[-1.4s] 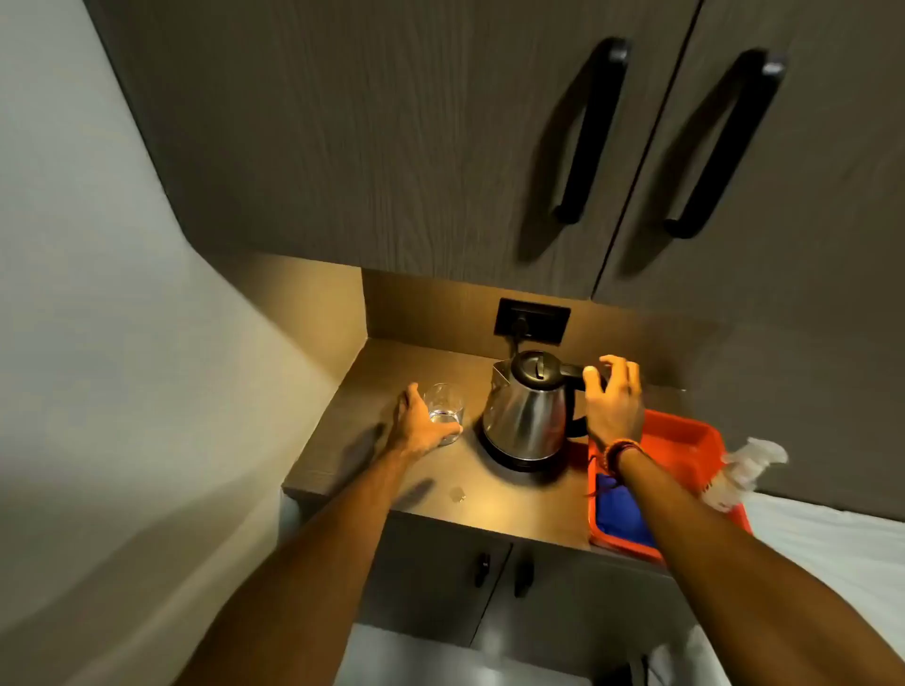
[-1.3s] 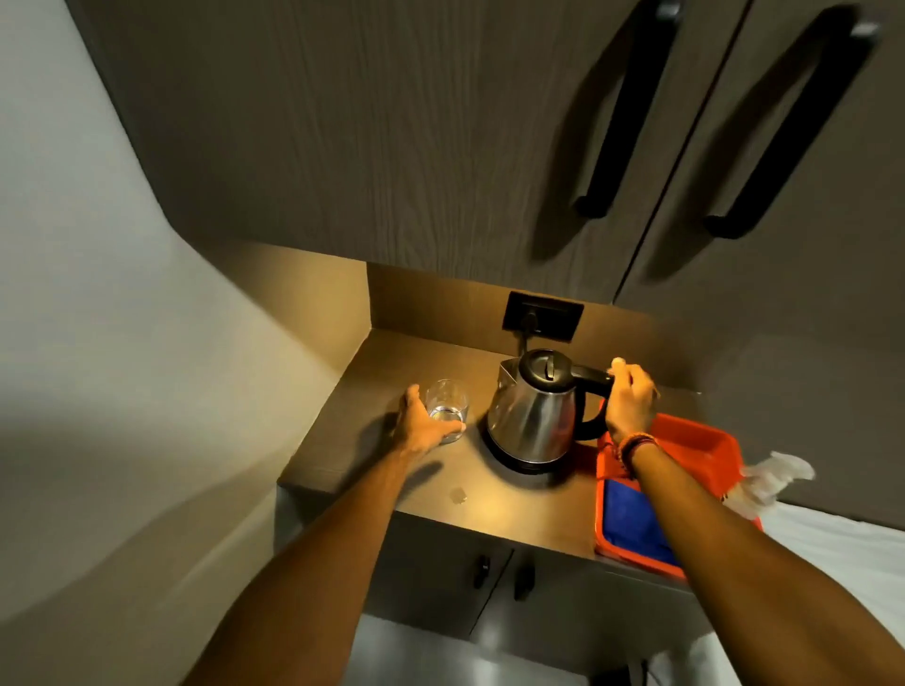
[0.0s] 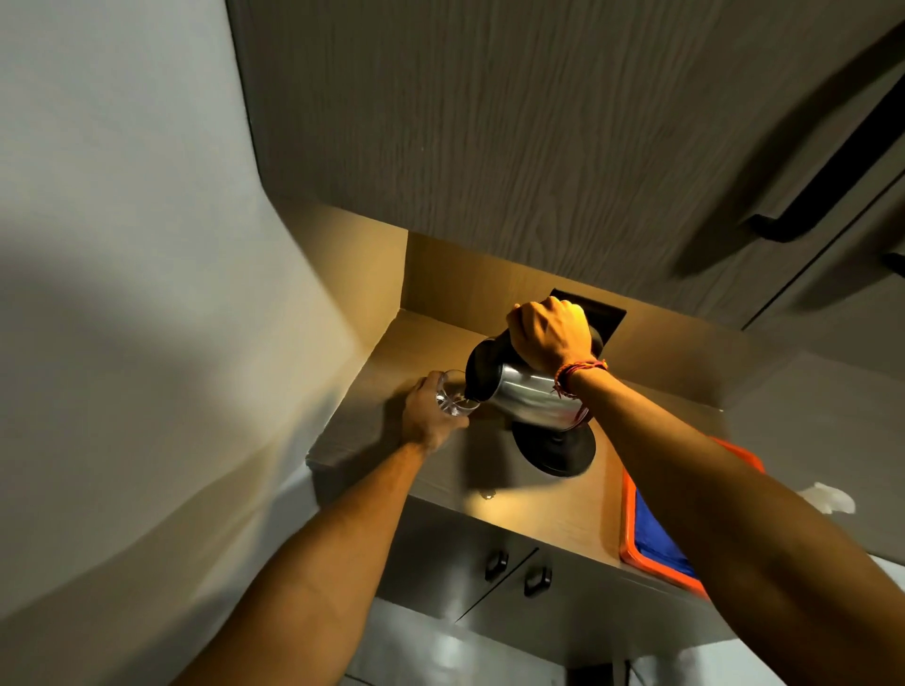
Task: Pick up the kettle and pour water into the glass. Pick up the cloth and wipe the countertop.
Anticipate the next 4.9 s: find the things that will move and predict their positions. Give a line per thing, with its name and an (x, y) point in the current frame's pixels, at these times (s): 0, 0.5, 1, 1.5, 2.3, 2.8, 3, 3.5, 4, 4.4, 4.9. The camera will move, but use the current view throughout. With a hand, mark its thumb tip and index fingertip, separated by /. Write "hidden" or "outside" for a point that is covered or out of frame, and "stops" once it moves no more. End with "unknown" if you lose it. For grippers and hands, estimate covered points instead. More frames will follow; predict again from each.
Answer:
steel electric kettle: (529, 386) (526, 388) (523, 390) (560, 395) (575, 410) stops
clear drinking glass: (454, 396) (449, 396) (449, 395) (476, 382) (482, 393) (494, 387) (486, 400) (486, 400) (486, 400) (486, 400) (469, 379)
folded blue cloth: (656, 537) (656, 537) (656, 537) (656, 537) (656, 537) (656, 537) (656, 537) (667, 510) (514, 481) (488, 488) (491, 462)
left hand: (471, 418)/(451, 383) (464, 420)/(445, 383) (465, 422)/(445, 383) (498, 408)/(470, 373) (503, 420)/(473, 375) (526, 407)/(496, 357) (581, 432)/(574, 407) (658, 523)/(636, 483) (508, 472)/(490, 480) (477, 429)/(453, 410) (488, 401)/(461, 368)

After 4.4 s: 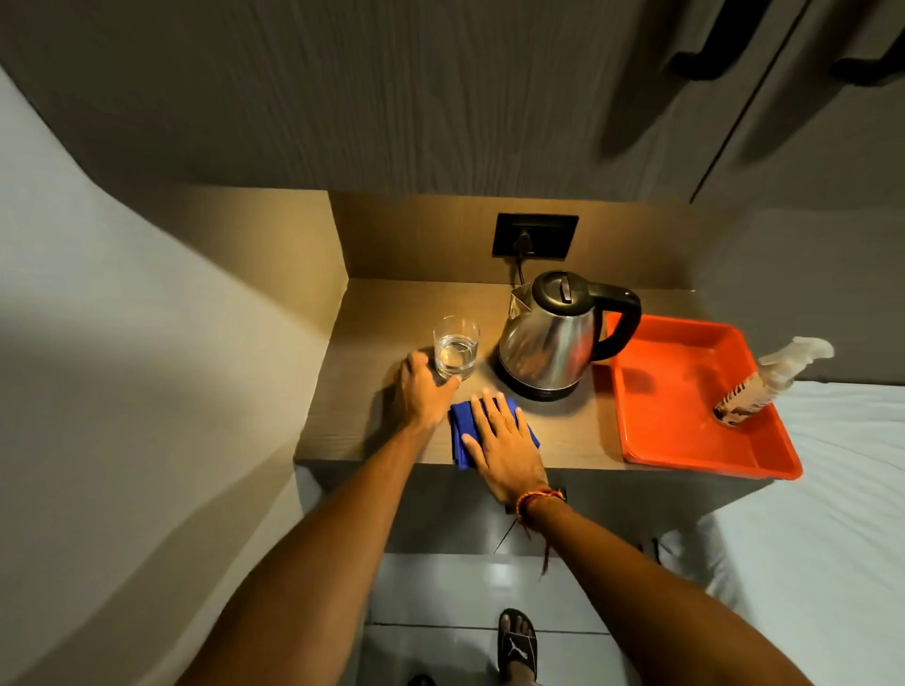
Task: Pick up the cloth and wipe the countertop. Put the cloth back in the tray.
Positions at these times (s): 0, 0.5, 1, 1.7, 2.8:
clear drinking glass: (455, 348) (437, 330) (370, 336) (376, 323) (451, 343)
folded blue cloth: (485, 430) (481, 404) (447, 348) (454, 364) (477, 420)
left hand: (458, 377)/(429, 365) (463, 346)/(426, 321) (399, 350)/(353, 319) (408, 339)/(359, 308) (475, 364)/(438, 331)
right hand: (464, 435)/(478, 398) (453, 410)/(471, 373) (417, 352)/(432, 320) (435, 375)/(453, 337) (495, 410)/(500, 397)

